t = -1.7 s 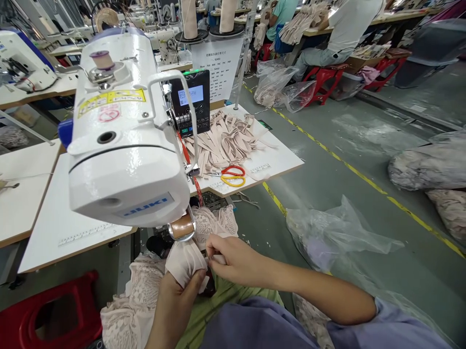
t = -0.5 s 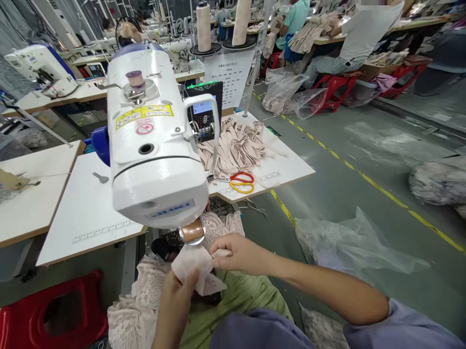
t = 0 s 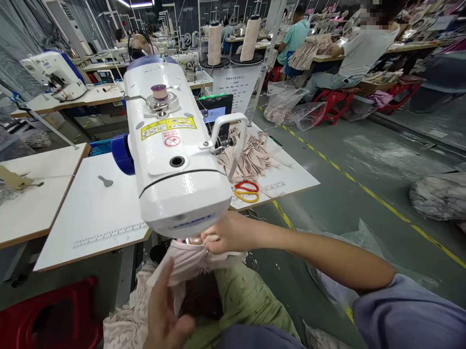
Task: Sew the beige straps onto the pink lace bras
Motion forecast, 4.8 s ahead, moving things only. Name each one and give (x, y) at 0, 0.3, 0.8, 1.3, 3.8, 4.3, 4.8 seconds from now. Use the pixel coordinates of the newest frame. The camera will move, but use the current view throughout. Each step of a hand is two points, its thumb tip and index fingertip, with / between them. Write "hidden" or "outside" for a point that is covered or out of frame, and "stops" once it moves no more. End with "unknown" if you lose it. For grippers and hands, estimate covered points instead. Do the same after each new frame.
pink lace bra: (191, 260) (186, 253) (189, 251) (191, 251) (221, 242) (208, 247) (238, 256)
left hand: (186, 301)/(165, 259) (195, 265)/(202, 247) (199, 260)/(204, 237) (199, 260)/(205, 236) (207, 258)/(200, 231) (212, 263)/(188, 241) (227, 310)/(232, 284)
right hand: (213, 251)/(212, 256) (208, 241)/(215, 244) (210, 235)/(207, 237) (216, 237)/(206, 239) (200, 209)/(196, 203) (217, 218)/(214, 211) (239, 270)/(233, 277)

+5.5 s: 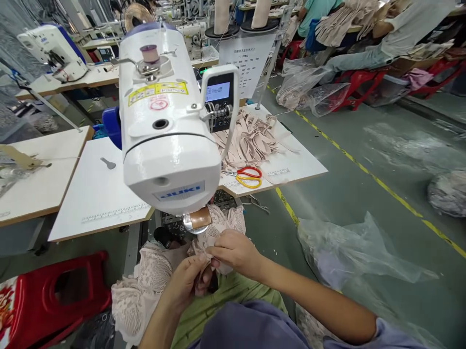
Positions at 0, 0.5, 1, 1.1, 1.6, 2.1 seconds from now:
pink lace bra: (208, 252) (205, 249) (207, 248) (203, 248) (198, 248) (201, 251)
red and yellow scissors: (245, 175) (245, 175) (245, 175) (245, 175) (255, 242) (225, 264)
left hand: (210, 252)/(212, 267) (202, 251)/(207, 263) (188, 254)/(188, 263) (180, 253)/(182, 261) (185, 251)/(192, 259) (193, 255)/(198, 267)
right hand: (212, 253)/(206, 251) (208, 256)/(207, 246) (225, 220)/(220, 219) (241, 190)/(235, 184) (252, 239)/(245, 225) (230, 272)/(221, 256)

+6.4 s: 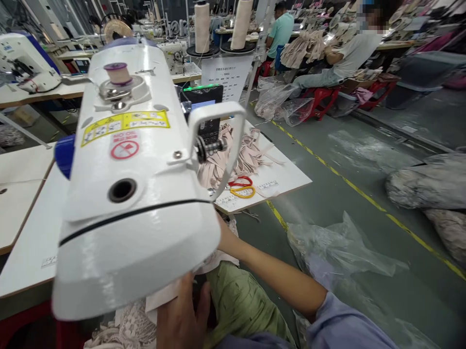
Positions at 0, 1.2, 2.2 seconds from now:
pink lace bra: (211, 264) (194, 266) (229, 273)
left hand: (200, 281)/(188, 256) (206, 281)/(186, 257) (222, 344)/(218, 311)
right hand: (187, 222)/(186, 222) (212, 252)/(213, 247) (244, 306)/(245, 314)

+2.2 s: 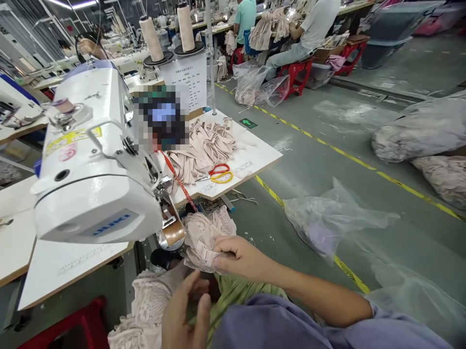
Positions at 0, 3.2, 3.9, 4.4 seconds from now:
pink lace bra: (205, 244) (201, 222) stops
beige strap: hidden hidden (188, 145) (212, 188)
right hand: (212, 262)/(216, 268) (211, 197)/(213, 197) (186, 146)/(187, 148) (193, 162)/(199, 173)

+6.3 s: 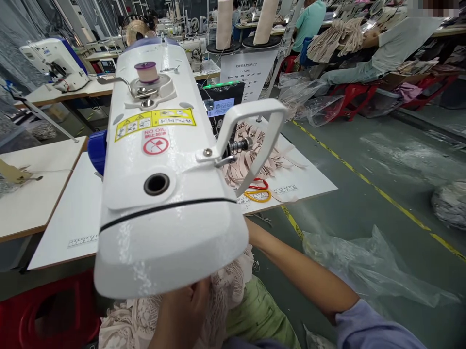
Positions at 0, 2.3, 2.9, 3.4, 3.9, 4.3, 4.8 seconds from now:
pink lace bra: (226, 286) (221, 276) (219, 272) (224, 268) (229, 267) (234, 267) (228, 263)
left hand: (207, 268)/(214, 255) (190, 267)/(193, 259) (197, 263)/(199, 257) (212, 275)/(202, 256) (218, 272)/(212, 249) (217, 269)/(215, 246) (212, 273)/(203, 251)

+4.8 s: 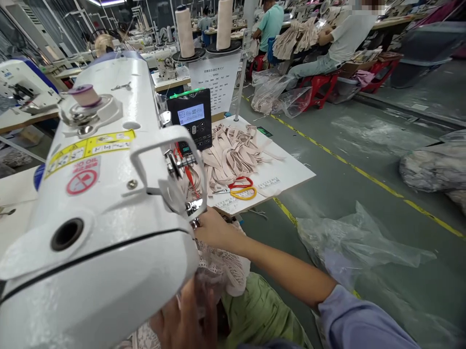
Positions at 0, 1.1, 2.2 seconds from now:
pink lace bra: (218, 273) (206, 291) (225, 316)
left hand: (204, 287)/(191, 266) (174, 285)/(176, 302) (180, 318)/(183, 315)

